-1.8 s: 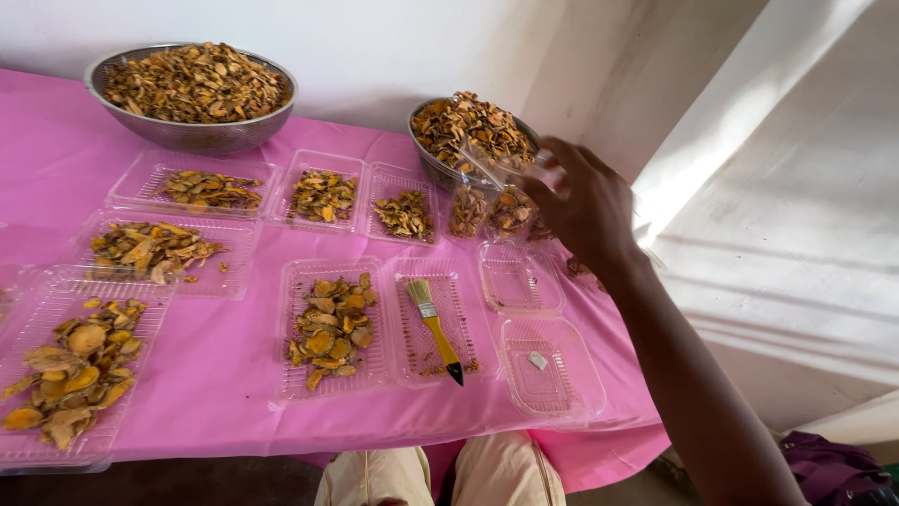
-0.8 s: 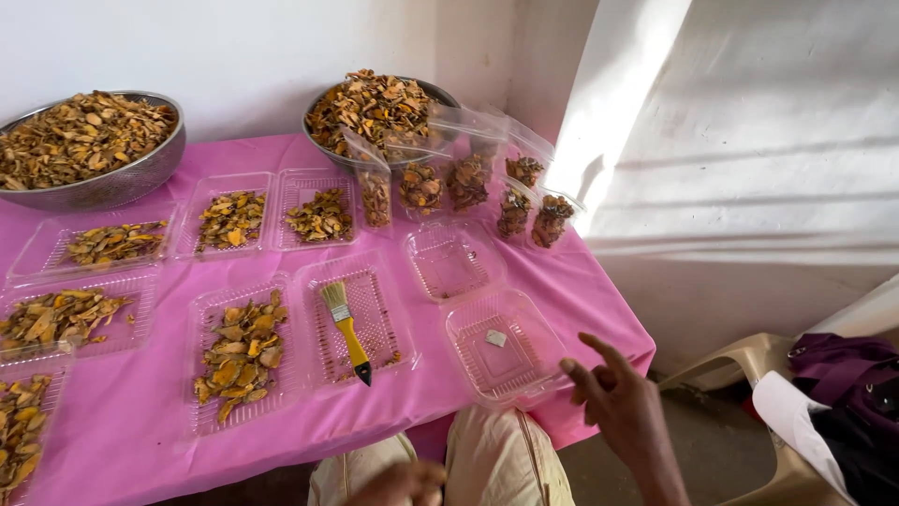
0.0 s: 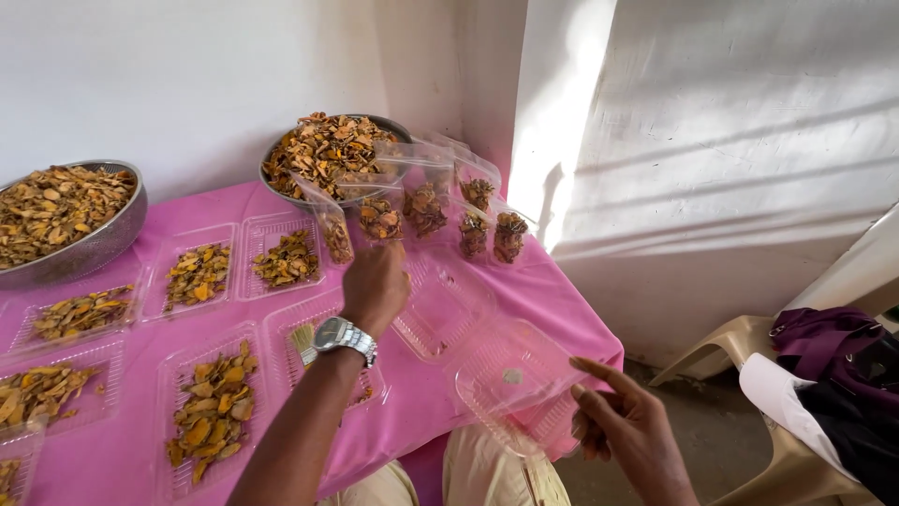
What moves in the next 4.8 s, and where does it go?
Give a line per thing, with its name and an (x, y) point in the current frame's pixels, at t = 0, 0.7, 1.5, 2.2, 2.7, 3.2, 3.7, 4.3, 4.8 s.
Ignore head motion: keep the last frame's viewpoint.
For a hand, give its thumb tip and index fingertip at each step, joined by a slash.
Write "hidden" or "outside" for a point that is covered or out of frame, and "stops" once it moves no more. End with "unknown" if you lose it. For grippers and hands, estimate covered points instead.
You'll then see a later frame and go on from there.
small clear clamshell container: (480, 344) (306, 288) (285, 302) (363, 241) (475, 302) (458, 326) (411, 326) (419, 328) (419, 328)
yellow-handled paintbrush: (305, 343) (305, 343) (305, 343) (305, 343) (305, 343) (305, 343) (305, 343) (305, 343) (307, 368)
left hand: (399, 274)/(398, 274) (184, 340)/(178, 335) (186, 398)/(166, 405) (233, 304)/(222, 311) (396, 228)/(399, 199) (389, 362)/(394, 321) unknown
right hand: (581, 399)/(574, 363) (374, 340)/(370, 303) (376, 354)/(366, 330) (483, 306)/(486, 277) (566, 373)/(565, 347) (533, 384)/(530, 362) (488, 386)/(486, 355) (345, 405)/(337, 383) (318, 399)/(314, 373)

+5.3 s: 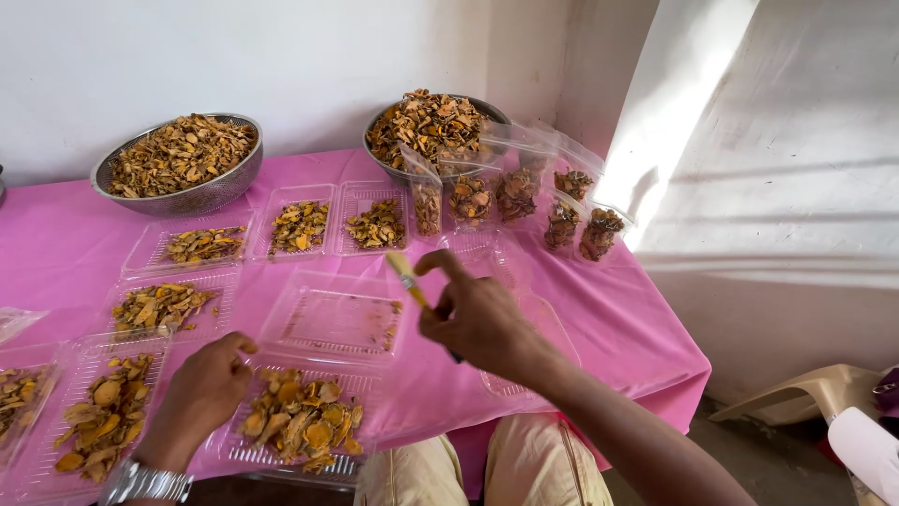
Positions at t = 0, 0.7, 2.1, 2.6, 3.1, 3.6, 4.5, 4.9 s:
large clear clamshell tray of turmeric slices: (320, 365) (332, 366) (352, 337) stops
yellow-handled paintbrush: (420, 298) (574, 323) (459, 236) (471, 234) (463, 246) (462, 259) (482, 234) (509, 200)
round dried turmeric slice: hidden hidden hidden hidden (391, 287) (397, 287) (407, 280) (490, 279)
left hand: (250, 372)/(257, 353) (316, 454)/(321, 435) (397, 335)/(404, 316) (403, 308)/(406, 296) (398, 295)/(396, 276) (393, 293)/(393, 275) (405, 286)/(402, 273) (445, 259)/(447, 246)
right hand: (429, 321)/(421, 280) (587, 334)/(580, 310) (463, 244)/(455, 243) (465, 247)/(460, 245) (462, 263)/(449, 257) (461, 274)/(446, 267) (480, 241)/(466, 242) (509, 199)/(497, 193)

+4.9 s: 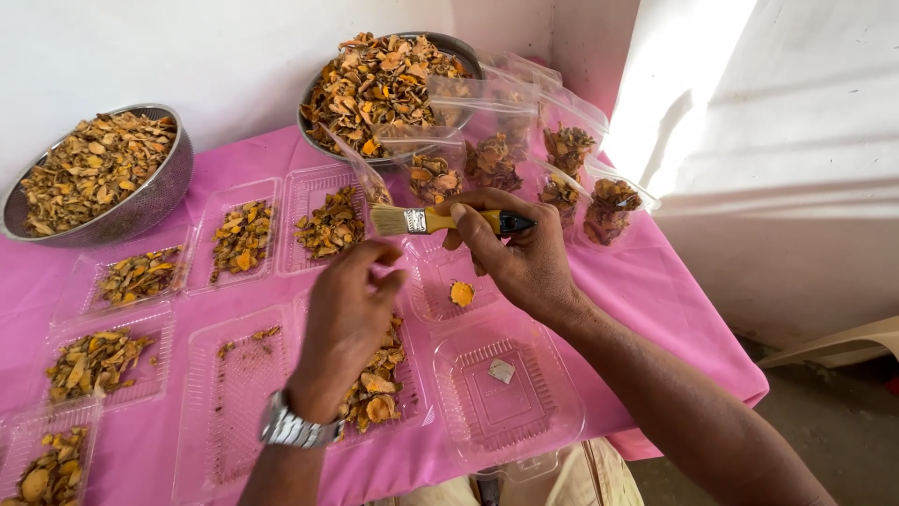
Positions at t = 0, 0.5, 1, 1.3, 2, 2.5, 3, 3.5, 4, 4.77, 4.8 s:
large clear clamshell tray of turmeric slices: (302, 382) (302, 382) (299, 374) (288, 364) (284, 332) (283, 339) stops
yellow-handled paintbrush: (447, 219) (432, 252) (430, 258) (432, 258) (431, 258) (431, 253) (438, 239) (414, 266) (442, 236) (386, 275) (388, 276)
dried turmeric slice: hidden hidden hidden hidden hidden hidden hidden hidden (397, 303) (343, 283) (343, 283)
left hand: (398, 281)/(399, 261) (360, 320)/(365, 313) (332, 303)/(334, 300) (320, 293)/(323, 290) (317, 264)/(319, 264) (319, 288)/(326, 286) (336, 278)/(338, 283) (347, 296)/(360, 292) (395, 306)/(400, 310) (345, 284)/(363, 274) (346, 285)/(362, 274)
right hand: (454, 210)/(436, 202) (433, 242)/(423, 250) (431, 253)/(421, 258) (433, 253)/(423, 256) (433, 252)/(421, 254) (432, 244)/(423, 250) (444, 228)/(431, 230) (416, 269)/(407, 260) (449, 236)/(440, 228) (387, 280)/(379, 278) (390, 279)/(382, 278)

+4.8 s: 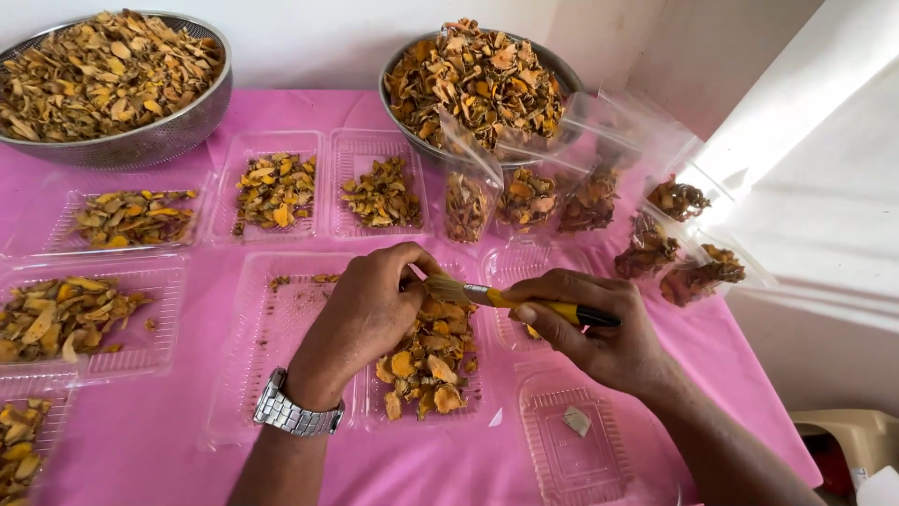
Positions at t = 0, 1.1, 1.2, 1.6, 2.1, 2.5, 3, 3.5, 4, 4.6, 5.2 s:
yellow-handled paintbrush: (517, 299) (543, 283) (570, 260) (590, 243) (564, 261) (539, 281) (534, 295) (547, 270) (598, 229) (570, 254) (539, 286)
dried turmeric slice: (426, 288) (440, 280) (456, 283) (546, 309) stops
dried turmeric slice: hidden hidden hidden hidden hidden (451, 287) (449, 272) (455, 267) (529, 296) (566, 330) (566, 330)
dried turmeric slice: hidden hidden hidden hidden hidden hidden hidden hidden hidden (465, 309) (458, 270)
left hand: (425, 290)/(440, 280) (427, 278)/(438, 271) (439, 281)/(447, 272) (451, 292)/(464, 274) (449, 322)/(457, 310) (444, 283)/(449, 277) (435, 268)/(436, 265) (441, 262)/(442, 261) (495, 304)/(498, 280) (457, 310)/(457, 312) (434, 278)/(449, 269)
right hand: (520, 304)/(506, 299) (539, 273)/(531, 273) (569, 249)/(558, 251) (601, 226)/(586, 225) (564, 246)/(553, 248) (541, 275)/(528, 274) (532, 286)/(524, 288) (556, 250)/(541, 256) (621, 215)/(594, 218) (581, 236)/(558, 240) (546, 276)/(532, 271)

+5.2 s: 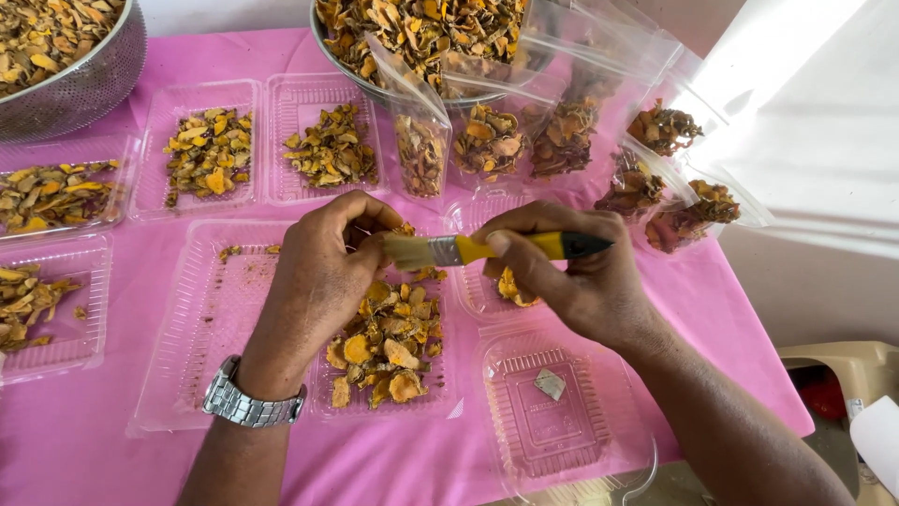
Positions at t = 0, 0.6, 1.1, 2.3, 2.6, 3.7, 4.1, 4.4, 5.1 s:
yellow-handled paintbrush: (492, 247) (519, 205) (536, 182) (521, 205) (502, 238) (534, 192) (523, 210) (491, 241) (552, 185)
dried turmeric slice: (400, 235) (407, 230) (404, 216) (515, 284) (515, 284) (515, 284) (515, 284) hidden hidden
dried turmeric slice: hidden hidden hidden (411, 235) (389, 212) (533, 286) stops
dried turmeric slice: hidden hidden hidden hidden hidden hidden (416, 252) (387, 230) (506, 286)
left hand: (385, 244)/(401, 233) (394, 233)/(401, 230) (395, 227)/(394, 213) (409, 237)/(413, 235) (386, 216)/(391, 209) (426, 276)/(427, 265) (411, 252)/(416, 251) (387, 225)/(394, 218) (444, 253)/(450, 207)
right hand: (496, 236)/(484, 230) (526, 196)/(508, 196) (563, 168)/(533, 175) (537, 189)/(517, 196) (505, 223)/(488, 223) (550, 178)/(527, 178) (532, 191)/(512, 193) (498, 229)/(485, 225) (563, 172)/(542, 174)

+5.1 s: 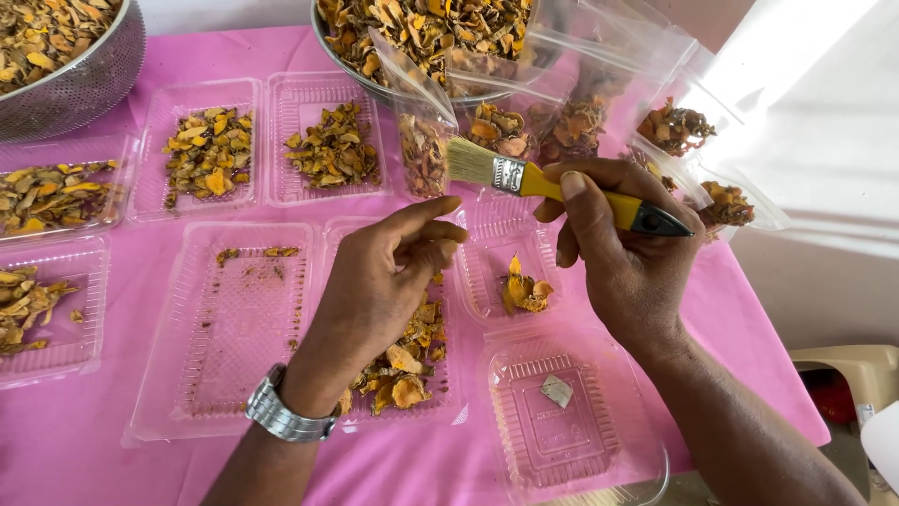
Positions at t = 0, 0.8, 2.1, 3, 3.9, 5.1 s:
yellow-handled paintbrush: (562, 188) (539, 208) (550, 203) (511, 242) (575, 192) (514, 252)
dried turmeric slice: hidden (432, 263) (494, 291) stops
dried turmeric slice: hidden hidden hidden (395, 229) (493, 257) (528, 302)
left hand: (449, 258)/(455, 210) (426, 260)/(429, 261) (415, 315)/(424, 301) (381, 234)/(397, 222) (448, 263)/(459, 236) (399, 241)/(408, 227)
right hand: (574, 176)/(551, 177) (543, 195)/(524, 194) (562, 184)/(538, 188) (514, 233)/(500, 232) (588, 173)/(569, 185) (514, 239)/(501, 242)

